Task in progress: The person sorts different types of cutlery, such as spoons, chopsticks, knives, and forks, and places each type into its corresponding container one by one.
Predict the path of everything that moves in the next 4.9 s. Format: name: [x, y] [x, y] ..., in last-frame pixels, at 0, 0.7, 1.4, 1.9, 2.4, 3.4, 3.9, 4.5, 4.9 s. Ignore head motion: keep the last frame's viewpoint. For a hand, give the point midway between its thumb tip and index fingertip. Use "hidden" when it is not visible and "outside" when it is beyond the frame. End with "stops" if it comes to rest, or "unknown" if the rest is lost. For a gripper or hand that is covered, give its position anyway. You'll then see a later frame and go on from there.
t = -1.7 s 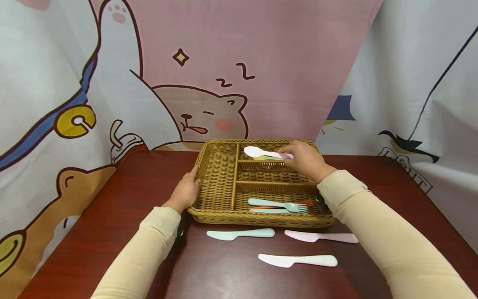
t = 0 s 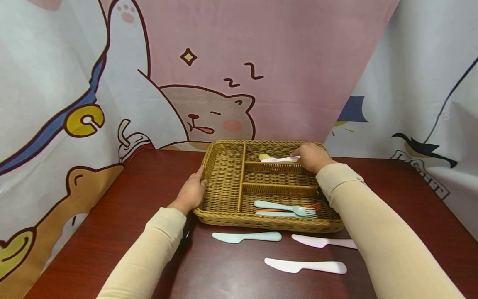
right hand: [300, 160] [298, 157] [301, 157] [300, 166] [301, 179] [307, 236] [308, 258] [314, 271] [315, 272]

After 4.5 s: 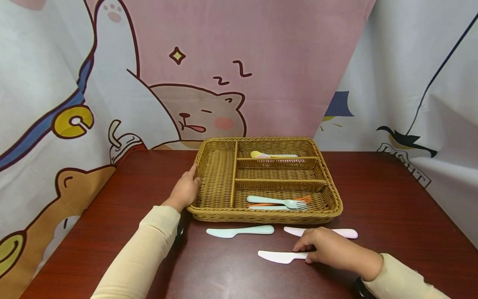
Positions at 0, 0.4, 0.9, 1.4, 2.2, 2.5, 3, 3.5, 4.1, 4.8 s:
white plastic knife: [297, 256] [297, 256] [297, 256] [285, 240] [256, 202] [246, 190] [228, 172] [216, 164] [208, 164] [205, 174]
right hand: [305, 261] [306, 261] [306, 262] [293, 244] [263, 210] [251, 197] [233, 177] [221, 166] [211, 165] [209, 174]

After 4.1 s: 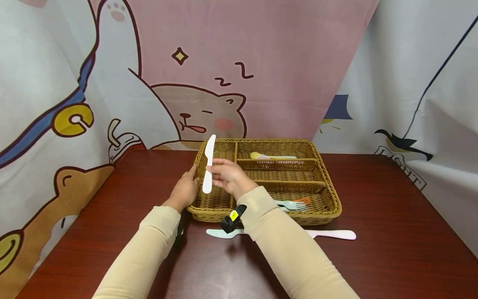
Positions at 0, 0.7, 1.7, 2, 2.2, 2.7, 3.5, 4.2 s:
white plastic knife: [209, 164] [206, 174] [204, 182] [204, 184] stops
right hand: [211, 165] [209, 174] [207, 184] [208, 185] [208, 185] [207, 182] [207, 172] [207, 190]

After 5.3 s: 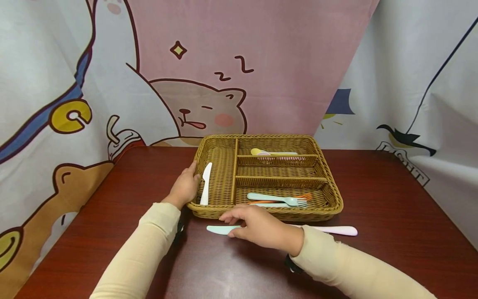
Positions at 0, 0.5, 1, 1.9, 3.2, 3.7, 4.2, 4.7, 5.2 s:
mint green plastic knife: [235, 228] [235, 228] [240, 230] [241, 234] [235, 232] [230, 213] [225, 191] [217, 175] [210, 167]
right hand: [229, 228] [241, 232] [248, 232] [253, 236] [249, 237] [241, 221] [232, 199] [222, 182] [214, 172]

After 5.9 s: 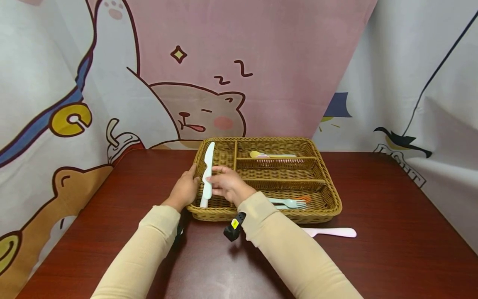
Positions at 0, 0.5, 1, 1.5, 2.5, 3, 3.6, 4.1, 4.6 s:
mint green plastic knife: [208, 171] [206, 175] [205, 180] [204, 184] stops
right hand: [212, 174] [211, 176] [210, 182] [208, 184] [208, 180] [207, 176] [221, 178] [244, 185] [268, 200]

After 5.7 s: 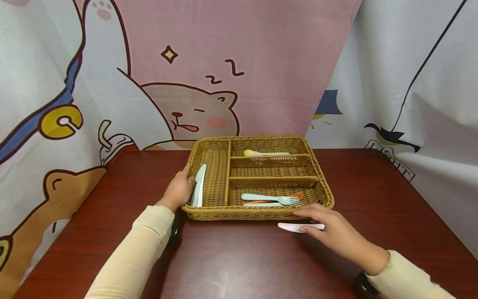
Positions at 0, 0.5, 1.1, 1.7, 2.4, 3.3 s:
pink plastic knife: [312, 227] [312, 227] [312, 227] [313, 227] [315, 233] [297, 224]
right hand: [301, 222] [314, 228] [323, 229] [326, 229] [329, 240] [310, 231]

